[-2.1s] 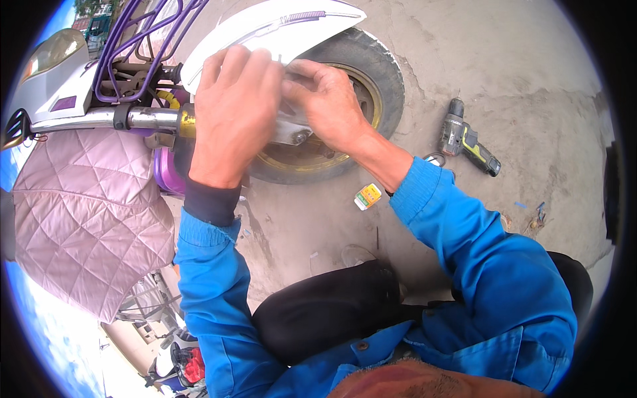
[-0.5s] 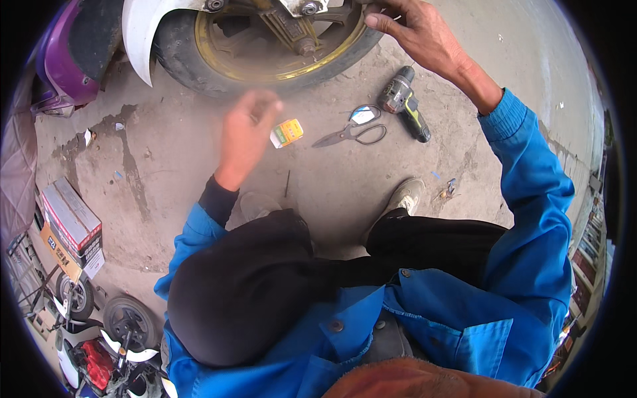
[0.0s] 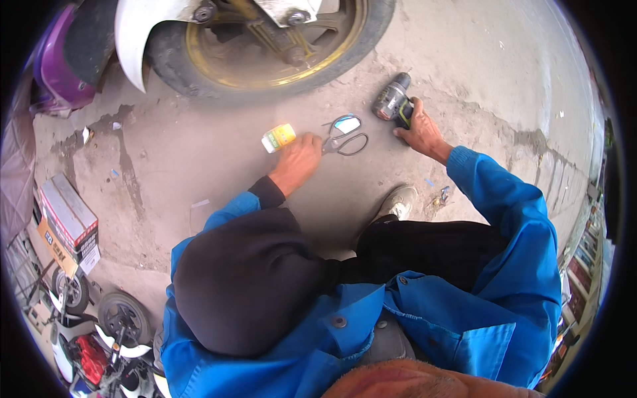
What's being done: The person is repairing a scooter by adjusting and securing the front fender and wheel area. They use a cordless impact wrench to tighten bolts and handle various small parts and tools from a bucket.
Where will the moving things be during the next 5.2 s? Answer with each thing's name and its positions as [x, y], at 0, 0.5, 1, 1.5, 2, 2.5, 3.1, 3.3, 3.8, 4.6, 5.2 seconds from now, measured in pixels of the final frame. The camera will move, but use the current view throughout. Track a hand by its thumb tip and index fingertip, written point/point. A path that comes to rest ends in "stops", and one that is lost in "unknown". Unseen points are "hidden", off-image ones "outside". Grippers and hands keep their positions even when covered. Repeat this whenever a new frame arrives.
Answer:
black-handled metal scissors: [336, 141] [285, 156] [194, 281] outside hidden hidden hidden hidden hidden hidden hidden
small grey and green cordless drill: [396, 102] [415, 114] [390, 131] outside hidden hidden hidden hidden hidden hidden hidden
left hand: [315, 155]/[315, 147] [282, 181]/[280, 174] [221, 301]/[219, 292] outside unknown
right hand: [398, 131]/[412, 100] [429, 138]/[426, 111] [394, 159]/[390, 147] outside/[190, 380] unknown

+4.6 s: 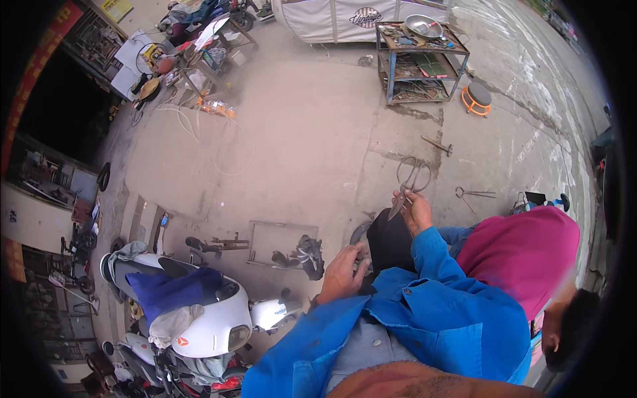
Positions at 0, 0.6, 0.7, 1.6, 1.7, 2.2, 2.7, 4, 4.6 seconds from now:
black-handled metal scissors: [408, 185] [394, 112] [406, 90] [462, 42] [469, 46] [472, 48] [464, 68] hidden hidden
left hand: [367, 262]/[363, 244] [357, 158]/[350, 151] [363, 132]/[358, 126] [377, 37]/[378, 38] [381, 37]/[383, 38] [402, 36]/[401, 37] [401, 40]/[399, 41] [313, 29]/[313, 28] [255, 32]/[258, 32]
right hand: [407, 191]/[402, 188] [397, 114]/[394, 112] [407, 93]/[406, 90] [465, 42]/[464, 43] [472, 46]/[471, 48] [475, 49]/[475, 50] [465, 67]/[465, 69] [369, 24]/[367, 25] [263, 4]/[263, 5]

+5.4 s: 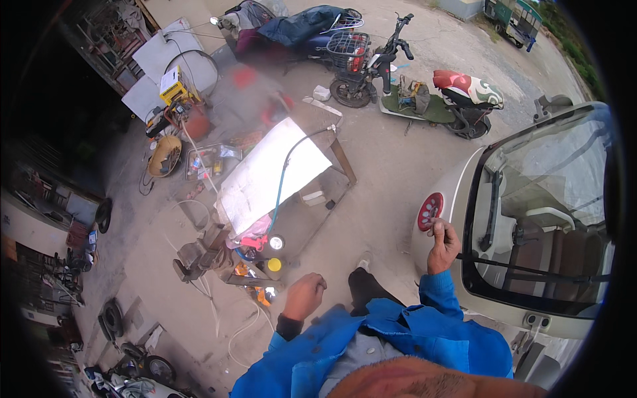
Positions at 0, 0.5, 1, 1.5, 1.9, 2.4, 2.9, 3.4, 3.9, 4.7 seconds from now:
large grey and blue cordless impact wrench: hidden [277, 109] [277, 109] [277, 109] [277, 109] [277, 109] [286, 105] [321, 79] hidden hidden
red helmet-shaped bucket of sockets: [276, 109] [276, 109] [276, 109] [276, 109] [276, 109] [276, 109] [276, 109] [274, 108] [280, 57] [372, 174]
left hand: [320, 286]/[322, 287] [333, 205]/[333, 204] [358, 117]/[357, 116] [355, 91]/[354, 90] [331, 89]/[330, 88] [311, 99]/[309, 100] [285, 95]/[274, 101] [278, 90]/[281, 94] [294, 31]/[294, 36] [352, 137]/[355, 141]
right hand: [437, 224]/[431, 224] [402, 99]/[398, 97] [430, 70]/[429, 71] [360, 38]/[357, 36] [317, 70]/[307, 70] [288, 114]/[280, 114] [292, 108]/[288, 110] [322, 86]/[325, 86] [350, 76]/[354, 78] [329, 66]/[335, 68]

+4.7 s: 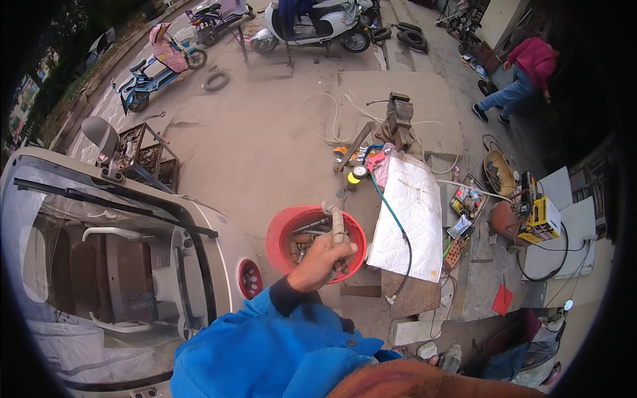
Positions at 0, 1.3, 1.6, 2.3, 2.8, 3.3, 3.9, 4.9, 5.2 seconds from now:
large grey and blue cordless impact wrench: hidden [330, 94] [295, 62] [256, 17] outside outside outside outside outside
red helmet-shaped bucket of sockets: [317, 243] [230, 151] [208, 131] [196, 109] [183, 97] [181, 74] hidden hidden hidden
left hand: [354, 245]/[350, 249] [205, 139]/[208, 143] [182, 119]/[187, 120] [177, 109]/[178, 109] [180, 92]/[181, 92] [178, 73]/[180, 73] [176, 55]/[177, 55] [191, 30]/[192, 31] [199, 26]/[199, 26]
right hand: [435, 354]/[429, 358] [322, 99]/[326, 105] [290, 66]/[293, 72] [253, 22]/[256, 23] outside outside outside outside outside

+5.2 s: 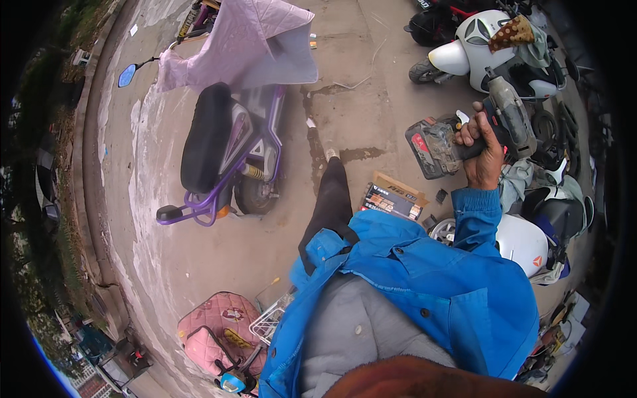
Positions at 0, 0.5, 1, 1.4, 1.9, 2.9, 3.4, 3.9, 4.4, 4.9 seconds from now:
large grey and blue cordless impact wrench: [480, 131] [427, 3] outside outside outside [308, 26] [308, 27] [308, 21] [310, 15] [307, 14]
red helmet-shaped bucket of sockets: hidden [288, 226] [309, 147] [335, 82] [316, 65] stops
chrome socket with long bit: hidden hidden hidden hidden hidden hidden hidden [301, 38] [296, 26] [294, 21]
left hand: [299, 290]/[304, 293] [289, 213]/[293, 217] [307, 153]/[311, 158] [334, 96]/[336, 99] [326, 69]/[329, 71] [322, 65]/[318, 68] [316, 77]/[316, 79] [296, 42]/[297, 43] [289, 28]/[290, 29] [290, 25]/[289, 26]
right hand: [484, 115]/[473, 104] outside outside outside outside [311, 30]/[310, 32] [311, 31]/[311, 34] [313, 24]/[309, 28] [312, 20]/[308, 22] [308, 17]/[307, 22]

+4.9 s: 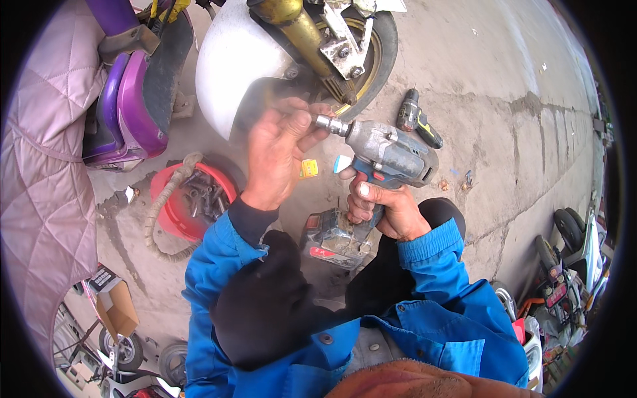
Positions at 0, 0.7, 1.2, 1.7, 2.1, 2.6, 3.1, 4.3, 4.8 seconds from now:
large grey and blue cordless impact wrench: [378, 174] [382, 174] [379, 178] [352, 207] [329, 213] [318, 193] [322, 191] [320, 179] [314, 178]
chrome socket with long bit: [331, 124] [331, 107] [324, 107] [288, 167] [210, 208] hidden hidden hidden hidden
left hand: [300, 110]/[302, 103] [310, 92]/[323, 89] [298, 90]/[296, 76] [258, 151]/[289, 162] [220, 208]/[227, 213] [203, 225]/[199, 220] [219, 213]/[203, 210] [208, 205]/[191, 198] [211, 205]/[202, 203]
right hand: [357, 186]/[344, 174] [343, 183]/[347, 154] [378, 175]/[380, 143] [323, 224]/[320, 202] [305, 238]/[300, 213] [292, 220]/[293, 194] [295, 215]/[299, 192] [295, 202]/[299, 183] [288, 199]/[296, 184]

